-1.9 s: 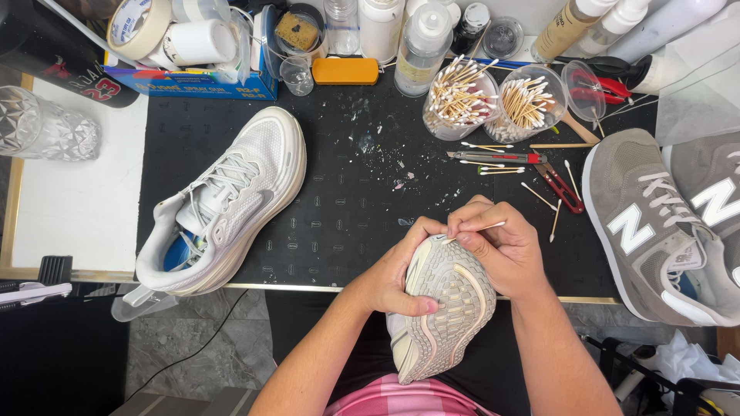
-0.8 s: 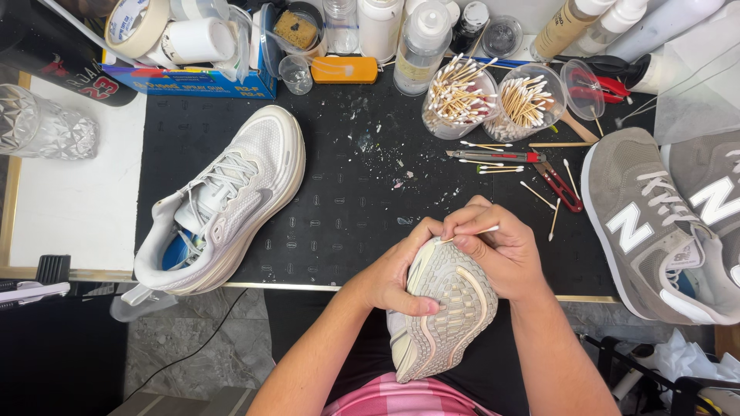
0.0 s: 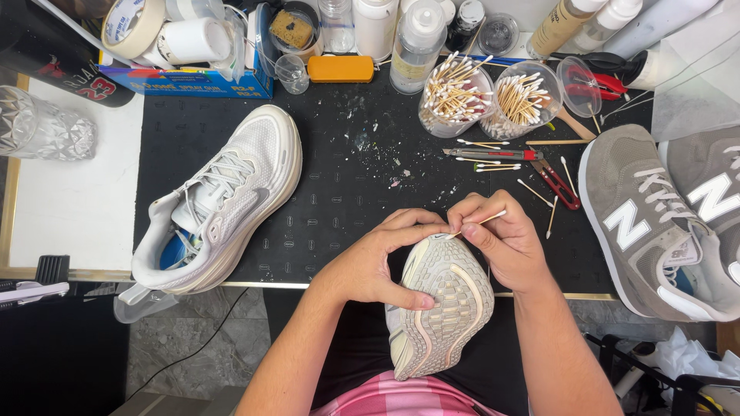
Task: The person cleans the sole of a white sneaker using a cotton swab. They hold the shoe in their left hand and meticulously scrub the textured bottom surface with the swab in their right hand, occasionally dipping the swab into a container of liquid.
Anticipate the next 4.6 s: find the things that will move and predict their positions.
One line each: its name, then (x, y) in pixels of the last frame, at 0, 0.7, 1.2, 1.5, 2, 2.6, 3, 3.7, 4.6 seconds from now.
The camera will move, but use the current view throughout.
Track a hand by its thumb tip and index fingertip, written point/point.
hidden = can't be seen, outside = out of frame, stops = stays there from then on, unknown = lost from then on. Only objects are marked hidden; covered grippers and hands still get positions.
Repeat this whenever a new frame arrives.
wooden cotton swab: (476, 224) (472, 228) (477, 238) (469, 238) (463, 230) stops
left hand: (427, 311)/(450, 233) (425, 308)/(449, 234) (442, 300)/(456, 227) (439, 300)/(454, 227) (442, 298)/(453, 223) (444, 296)/(454, 224) (444, 296)/(454, 229) (433, 293)/(456, 230) (429, 288)/(454, 228)
right hand: (465, 230)/(472, 226) (461, 233)/(467, 229) (462, 243)/(466, 234) (462, 242)/(461, 235) (447, 233)/(447, 228) (448, 234)/(447, 229) (444, 235)/(442, 232) stops

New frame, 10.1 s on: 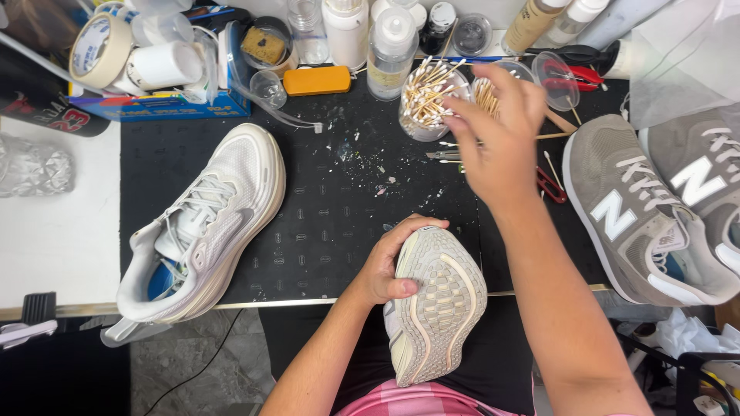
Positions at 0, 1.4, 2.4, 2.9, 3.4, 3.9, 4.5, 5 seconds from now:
wooden cotton swab: hidden (483, 71) (482, 77) (467, 248) (462, 242) stops
left hand: (415, 288)/(444, 226) (411, 290)/(444, 225) (421, 296)/(447, 227) (410, 288)/(420, 225) (394, 15)/outside (396, 33)/(385, 4) stops
right hand: (455, 126)/(454, 111) (482, 76)/(488, 70) (471, 78)/(490, 85) (462, 254)/(475, 247) (456, 249)/(467, 242) stops

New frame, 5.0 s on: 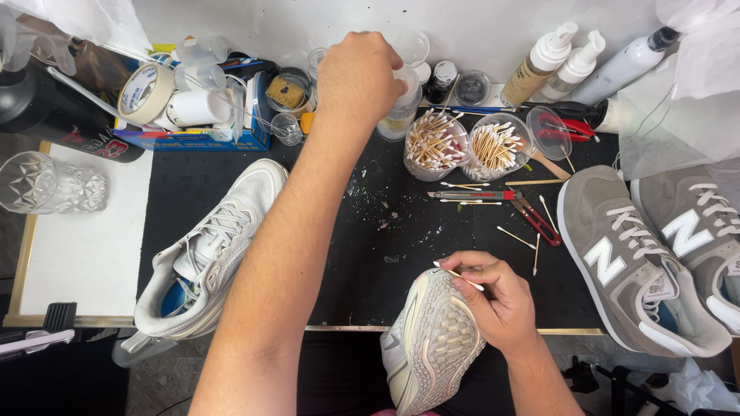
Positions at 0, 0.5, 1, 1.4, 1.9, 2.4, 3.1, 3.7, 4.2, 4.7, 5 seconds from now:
white sneaker with grey textured sole: (432, 341) (433, 337) (434, 336) (432, 336) (435, 335) (434, 335) (435, 335) (432, 338) (429, 343) (374, 343) (351, 320)
wooden cotton swab: (459, 276) (459, 276) (459, 275) (460, 276) (461, 275) (460, 274) (462, 270) (465, 267) (492, 204) (430, 72) (441, 76)
left hand: (400, 87)/(395, 64) (404, 89)/(399, 63) (398, 88)/(397, 61) (403, 87)/(400, 62) (383, 70)/(384, 56) (386, 59)/(388, 49) (389, 109)/(380, 91) (360, 224)/(358, 198) (430, 349)/(421, 259) (413, 298)/(417, 255) (416, 287)/(415, 263)
right hand: (456, 284)/(465, 277) (457, 284)/(465, 277) (458, 284)/(465, 278) (460, 283)/(467, 277) (460, 281)/(467, 275) (460, 280)/(467, 274) (462, 277)/(471, 272) (465, 272)/(473, 268) (483, 204)/(493, 202) (427, 70)/(443, 71) (435, 74)/(451, 74)

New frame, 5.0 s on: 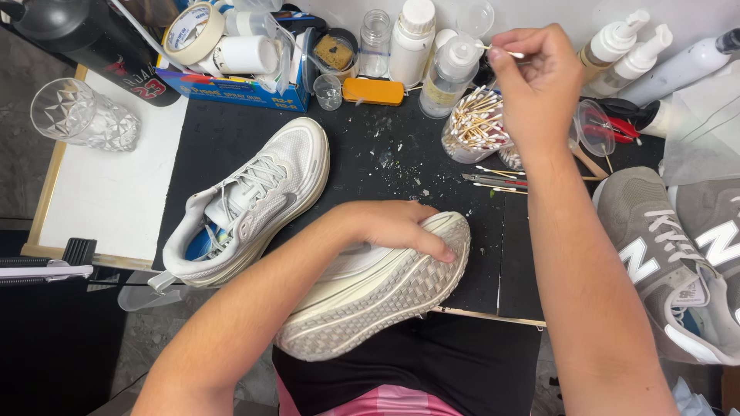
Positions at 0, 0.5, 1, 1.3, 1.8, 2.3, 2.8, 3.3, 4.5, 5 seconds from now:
white sneaker with grey textured sole: (372, 287) (373, 284) (388, 286) (422, 324) (431, 324) (423, 321) (424, 319) (423, 318) (431, 315) (425, 312)
wooden cotton swab: (499, 51) (490, 209) (487, 215) (479, 239) (466, 252) (457, 247) (459, 250) (457, 248) (513, 57) (505, 66)
left hand: (444, 261)/(439, 241) (431, 252)/(401, 217) (427, 265)/(402, 186) (431, 310)/(408, 234) (438, 319)/(424, 232) (415, 310)/(452, 230) (417, 308)/(452, 228) (417, 305)/(451, 227) (420, 299)/(450, 230) (416, 295)/(445, 229)
right hand: (494, 48)/(510, 49) (495, 206)/(498, 210) (496, 216)/(496, 219) (486, 238)/(494, 232) (466, 252)/(475, 243) (448, 255)/(458, 244) (447, 253)/(460, 248) (448, 251)/(459, 245) (504, 55)/(514, 47) (494, 68)/(504, 60)

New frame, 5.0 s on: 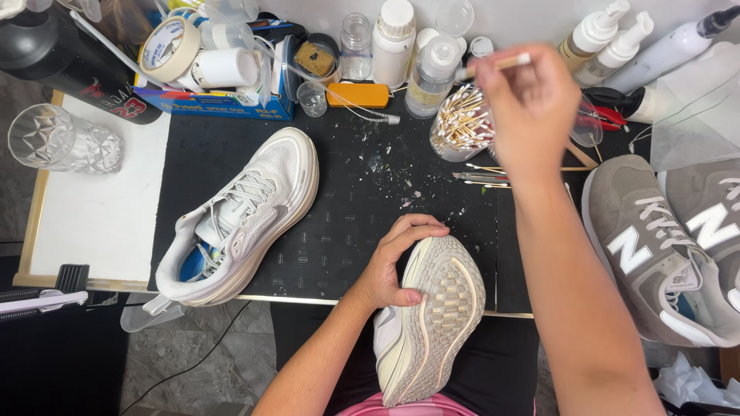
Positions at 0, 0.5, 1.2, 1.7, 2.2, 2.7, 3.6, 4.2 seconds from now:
wooden cotton swab: (494, 66) (454, 249) (455, 249) (453, 253) (454, 258) (458, 250) (457, 254) (462, 258)
right hand: (483, 69)/(493, 61) (444, 255)/(447, 246) (444, 253)/(446, 247) (442, 255)/(446, 248) (443, 258)/(448, 254) (447, 253)/(449, 250) (445, 254)/(449, 251) (453, 260)/(456, 255)

